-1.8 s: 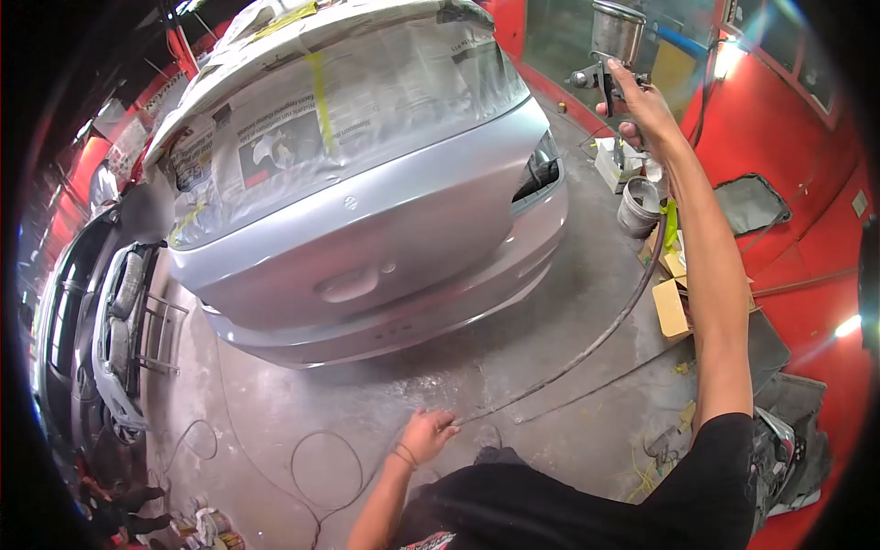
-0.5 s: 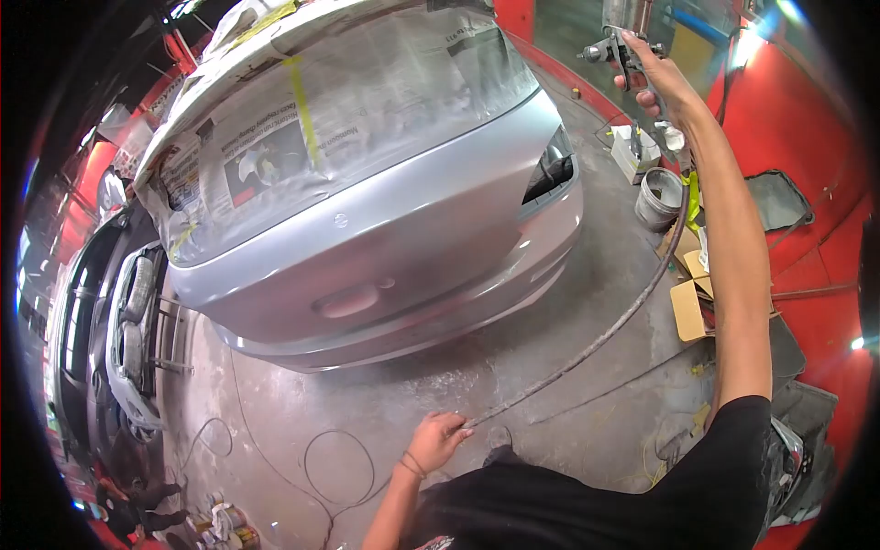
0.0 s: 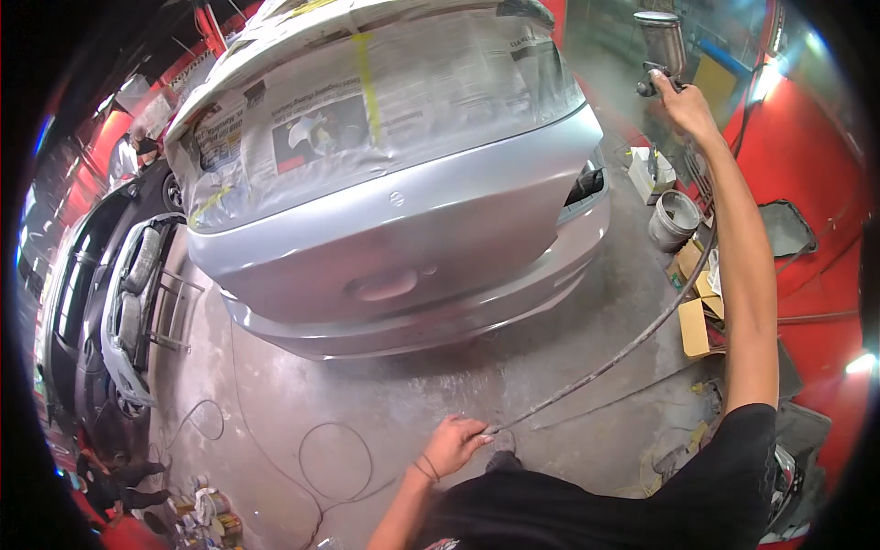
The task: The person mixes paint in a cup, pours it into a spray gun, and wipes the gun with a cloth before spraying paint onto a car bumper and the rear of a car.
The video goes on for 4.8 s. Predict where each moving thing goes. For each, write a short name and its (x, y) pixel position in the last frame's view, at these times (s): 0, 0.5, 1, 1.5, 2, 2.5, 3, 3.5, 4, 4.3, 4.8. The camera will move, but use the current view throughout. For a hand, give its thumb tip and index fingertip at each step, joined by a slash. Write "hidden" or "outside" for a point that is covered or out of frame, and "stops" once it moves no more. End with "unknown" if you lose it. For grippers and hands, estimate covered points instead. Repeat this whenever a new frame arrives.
metal spray gun with paint cup: (661, 62) (403, 97) (144, 220) (111, 239) (159, 253) (507, 127) (719, 130) (575, 193) (154, 256) (121, 295) (205, 304)
dark rubber air hose: (630, 346) (411, 489) (238, 478) (187, 425) (269, 477) (455, 483) (567, 392) (418, 473) (234, 450) (209, 445) (301, 476)
left hand: (487, 441)/(485, 431) (333, 489)/(335, 479) (261, 516)/(262, 509) (252, 518)/(253, 511) (281, 513)/(282, 508) (357, 494)/(357, 485) (428, 467)/(425, 458) (347, 468)/(346, 467) (256, 498)/(259, 499) (251, 513)/(255, 516) (283, 504)/(283, 503)
right hand: (650, 73)/(667, 107) (391, 119)/(449, 165) (143, 231)/(169, 247) (112, 252)/(131, 263) (156, 266)/(186, 284) (489, 144)/(513, 198) (698, 135)/(692, 165) (545, 221)/(553, 260) (154, 280)/(182, 287) (122, 319)/(142, 317) (201, 332)/(235, 349)

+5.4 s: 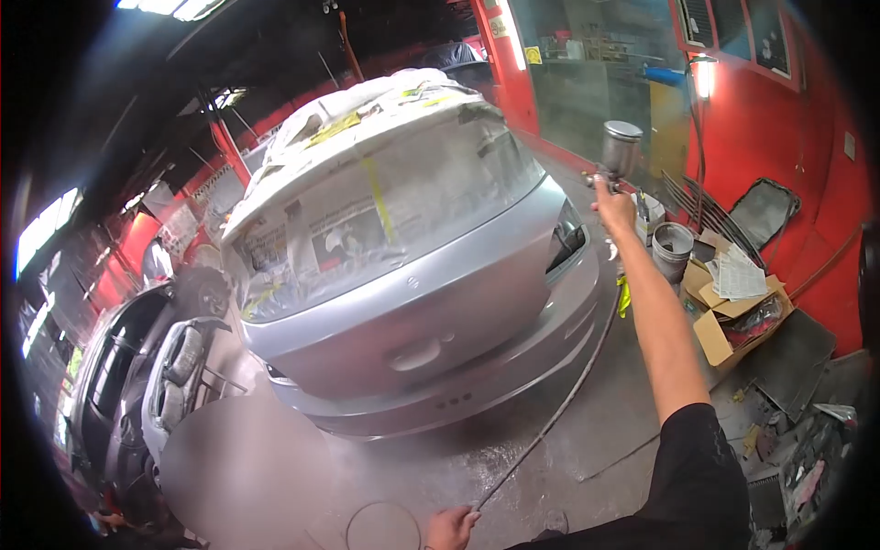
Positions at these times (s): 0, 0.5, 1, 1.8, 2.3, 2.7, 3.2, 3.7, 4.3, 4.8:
metal spray gun with paint cup: (617, 162) (745, 260) (713, 255) (328, 330) (264, 399) (453, 333) (589, 289) (329, 390) (333, 408) (617, 475)
dark rubber air hose: (565, 403) (649, 435) (642, 443) (378, 515) (338, 528) (416, 491) (470, 464) (332, 519) (365, 519) (524, 549)
left hand: (475, 514)/(472, 509) (536, 500)/(525, 498) (527, 503)/(517, 505) outside outside (385, 549)/outside (421, 527)/(418, 529) outside outside (448, 532)/(445, 527)
right hand: (598, 180)/(602, 202) (729, 274)/(722, 289) (709, 273)/(696, 284) (323, 347)/(346, 362) (259, 421)/(277, 428) (436, 349)/(451, 373) (571, 300)/(573, 322) (328, 403)/(341, 418) (322, 431)/(338, 433) (578, 514)/(607, 493)

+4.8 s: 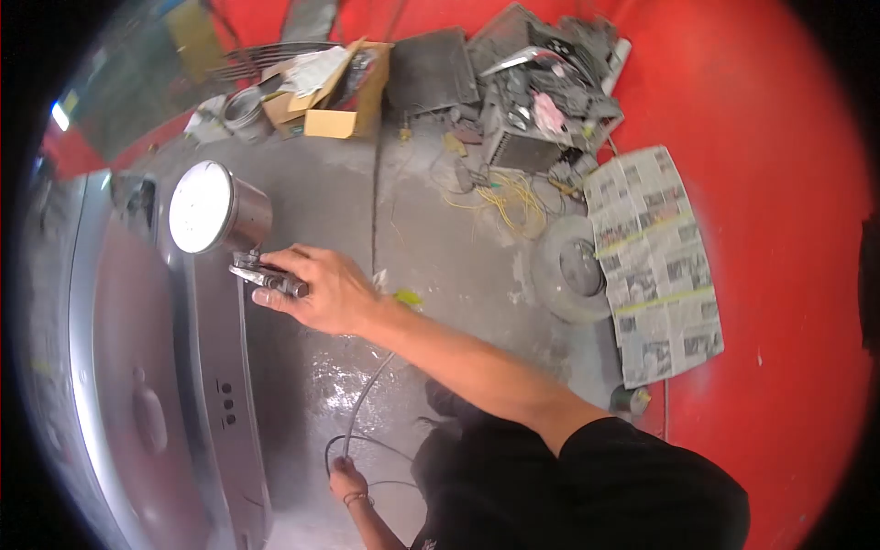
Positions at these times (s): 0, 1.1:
metal spray gun with paint cup: (236, 231) (430, 135)
dark rubber air hose: (364, 389) (465, 157)
left hand: (350, 460)/(346, 461) (440, 136)/(437, 141)
right hand: (260, 300)/(268, 257) (539, 115)/(539, 120)

